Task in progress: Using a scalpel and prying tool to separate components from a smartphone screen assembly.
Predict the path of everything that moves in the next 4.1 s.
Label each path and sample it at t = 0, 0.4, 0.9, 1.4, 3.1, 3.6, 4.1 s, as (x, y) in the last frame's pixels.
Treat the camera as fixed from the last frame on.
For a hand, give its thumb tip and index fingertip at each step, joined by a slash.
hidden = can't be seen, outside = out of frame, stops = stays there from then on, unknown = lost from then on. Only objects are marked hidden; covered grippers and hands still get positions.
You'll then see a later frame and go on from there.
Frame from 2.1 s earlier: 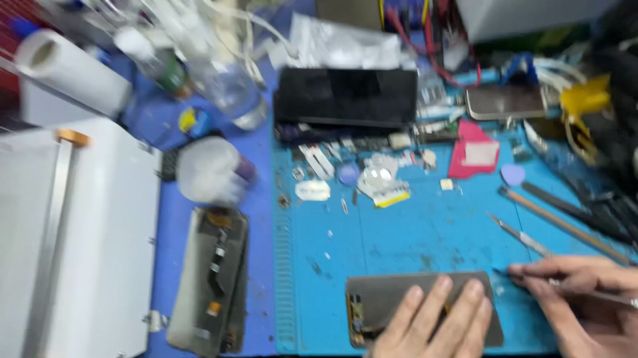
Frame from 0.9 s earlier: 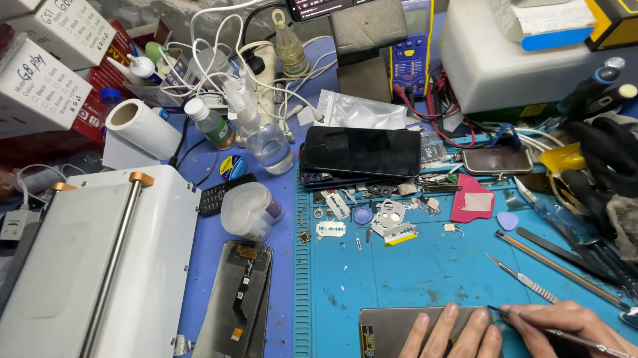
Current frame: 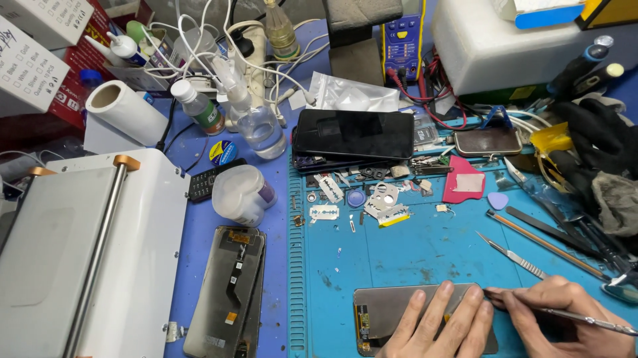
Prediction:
gray phone screen panel: (425, 319) (424, 310) (414, 304) (416, 310) (416, 334) (419, 332) (423, 329)
scalpel with round chrome handle: (563, 314) (564, 306) (554, 313) (552, 332) (510, 345) (549, 326) (554, 323)
left hand: (493, 338)/(488, 305) (480, 325)/(486, 298) (472, 306)/(474, 296) (473, 306)/(470, 294) (481, 329)/(473, 307) unknown
right hand: (505, 285)/(508, 289) (505, 296)/(519, 287) (508, 290)/(520, 295) (509, 305)/(507, 311) outside/(503, 340) (540, 342)/(526, 305) (535, 330)/(524, 303)

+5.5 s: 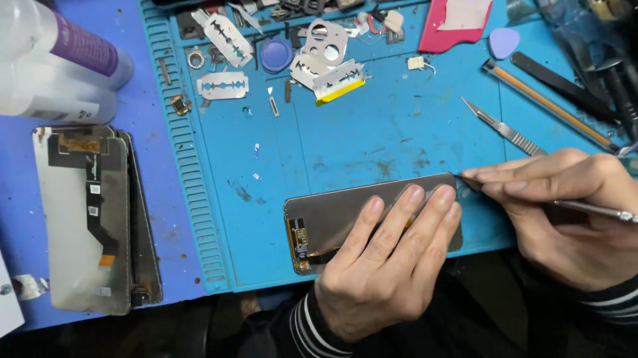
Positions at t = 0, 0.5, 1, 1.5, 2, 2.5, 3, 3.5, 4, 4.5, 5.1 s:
gray phone screen panel: (374, 224) (370, 223) (367, 220) (366, 218) (369, 220) (367, 218) (369, 218) (368, 217) (369, 218) (372, 218) (363, 216)
scalpel with round chrome handle: (558, 202) (544, 204) (535, 199) (535, 200) (535, 203) (529, 201) (537, 205) (538, 202) (536, 206) (528, 177) (529, 182)
left hand: (455, 219)/(455, 201) (451, 215)/(444, 201) (448, 214)/(442, 197) (444, 211)/(439, 191) (446, 215)/(442, 197) (446, 209)/(440, 191) (445, 212)/(443, 194) (448, 209)/(443, 194) (448, 210)/(442, 193) (449, 211)/(445, 196) (442, 208)/(437, 195)
right hand: (484, 187)/(520, 195) (482, 174)/(480, 194) (474, 169)/(461, 183) (480, 173)/(470, 181) (490, 178)/(475, 184) (475, 173)/(466, 191) (485, 194)/(469, 183) (485, 176)/(474, 181) (484, 180)/(472, 183) (479, 162)/(475, 173) (468, 165)/(464, 175)

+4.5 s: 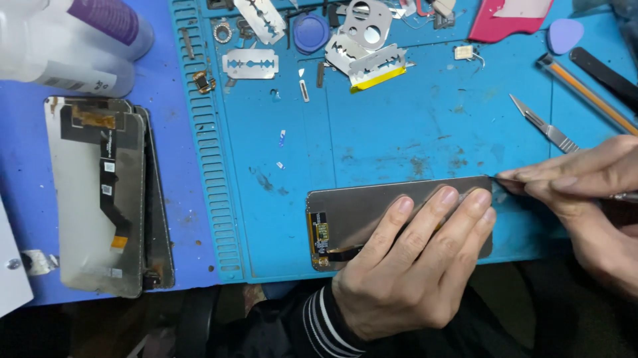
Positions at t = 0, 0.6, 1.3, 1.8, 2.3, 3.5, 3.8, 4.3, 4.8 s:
gray phone screen panel: (401, 224) (392, 221) (393, 224) (393, 225) (392, 225) (385, 225) stops
scalpel with round chrome handle: (588, 194) (581, 195) (580, 207) (579, 206) (582, 211) (555, 191) (542, 189) (522, 181) (538, 171)
left hand: (495, 227)/(492, 210) (487, 223)/(483, 208) (486, 229)/(483, 210) (484, 232)/(484, 212) (483, 231)/(483, 210) (455, 246)/(470, 213) (445, 250)/(461, 212) (433, 244)/(449, 208) (441, 252)/(455, 214)
right hand: (530, 170)/(521, 180) (509, 169)/(502, 179) (519, 188)/(500, 184) (527, 198)/(505, 185) (562, 215)/(522, 194) (529, 191)/(486, 182) (512, 188)/(477, 177) (474, 176)/(461, 179) (506, 164)/(489, 168)

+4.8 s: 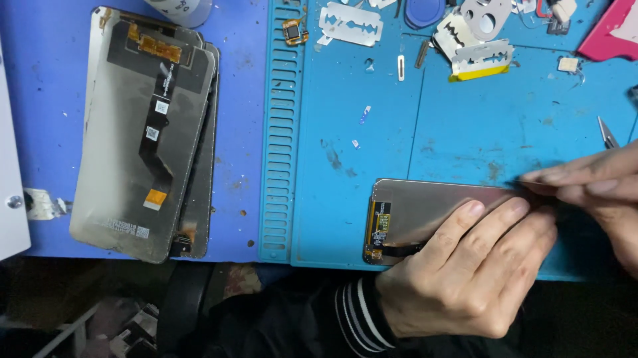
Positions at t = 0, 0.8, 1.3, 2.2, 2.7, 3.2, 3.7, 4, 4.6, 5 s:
scalpel with round chrome handle: (596, 197) (602, 208) (591, 207) (594, 200) (595, 199) (589, 186) (589, 189) (582, 185) (563, 189) (583, 194)
left hand: (545, 261)/(552, 225) (514, 249)/(519, 229) (516, 236)/(516, 227) (519, 238)/(520, 223) (517, 250)/(526, 221) (519, 242)/(523, 225) (523, 241)/(527, 224) (519, 251)/(531, 224) (516, 256)/(524, 224) (520, 251)/(531, 221)
right hand: (564, 185)/(542, 186) (552, 188)/(529, 188) (568, 199)/(543, 199) (578, 195)/(573, 191) (557, 189)/(532, 185) (530, 184)/(511, 185) (529, 185)/(514, 188) (525, 180)/(508, 197) (513, 185)/(510, 199) (540, 194)/(522, 204)

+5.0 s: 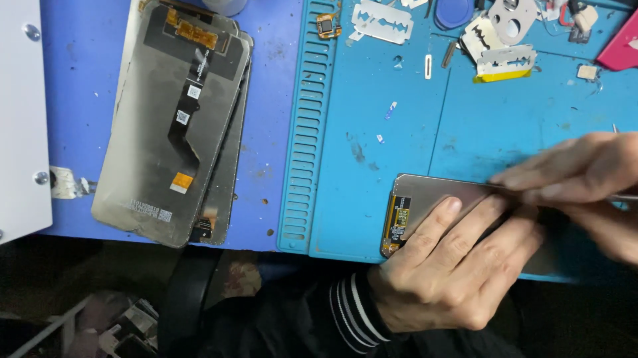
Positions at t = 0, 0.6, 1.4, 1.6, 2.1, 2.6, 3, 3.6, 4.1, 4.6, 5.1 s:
gray phone screen panel: (473, 225) (472, 221) (475, 223) (479, 225) (495, 224) (529, 233) (529, 230) (525, 230) (520, 230) stops
scalpel with round chrome handle: (588, 196) (590, 186) (561, 193) (577, 189) (606, 201) (629, 213) (631, 198) (604, 183) (602, 184) (576, 187) (563, 184)
left hand: (532, 248)/(541, 219) (532, 252)/(541, 219) (527, 253)/(534, 226) (535, 256)/(545, 225) (575, 265)/(579, 231) (591, 278)/(604, 247) (582, 279)/(599, 241) (572, 271)/(593, 235) (572, 269)/(592, 232) (557, 268)/(571, 243) (558, 264)/(562, 245)
right hand: (546, 196)/(527, 206) (536, 190)/(543, 192) (503, 189)/(494, 200) (515, 187)/(491, 194) (563, 204)/(532, 184) (576, 202)/(555, 206) (573, 195)/(574, 201) (546, 191)/(550, 195) (543, 181)/(568, 193) (508, 184)/(536, 206) (497, 188)/(516, 199)

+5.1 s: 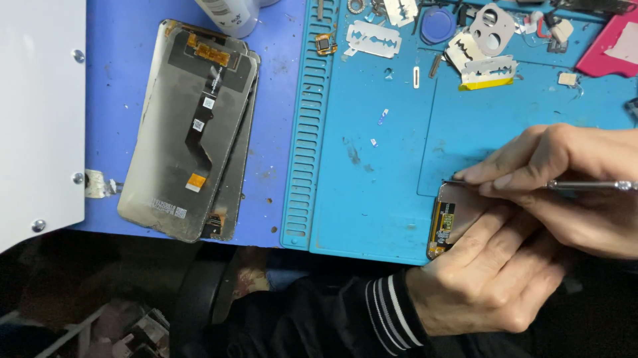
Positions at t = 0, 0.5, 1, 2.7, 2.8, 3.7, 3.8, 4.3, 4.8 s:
gray phone screen panel: (513, 229) (514, 228) (513, 230) (616, 255) outside outside outside outside outside
scalpel with round chrome handle: (553, 184) (561, 181) (560, 179) hidden outside outside stops
left hand: (550, 258)/(557, 243) (553, 257)/(560, 243) (555, 264)/(566, 238) outside outside outside outside outside outside
right hand: (491, 189)/(509, 199) (499, 178)/(529, 192) (490, 180)/(515, 194) unknown

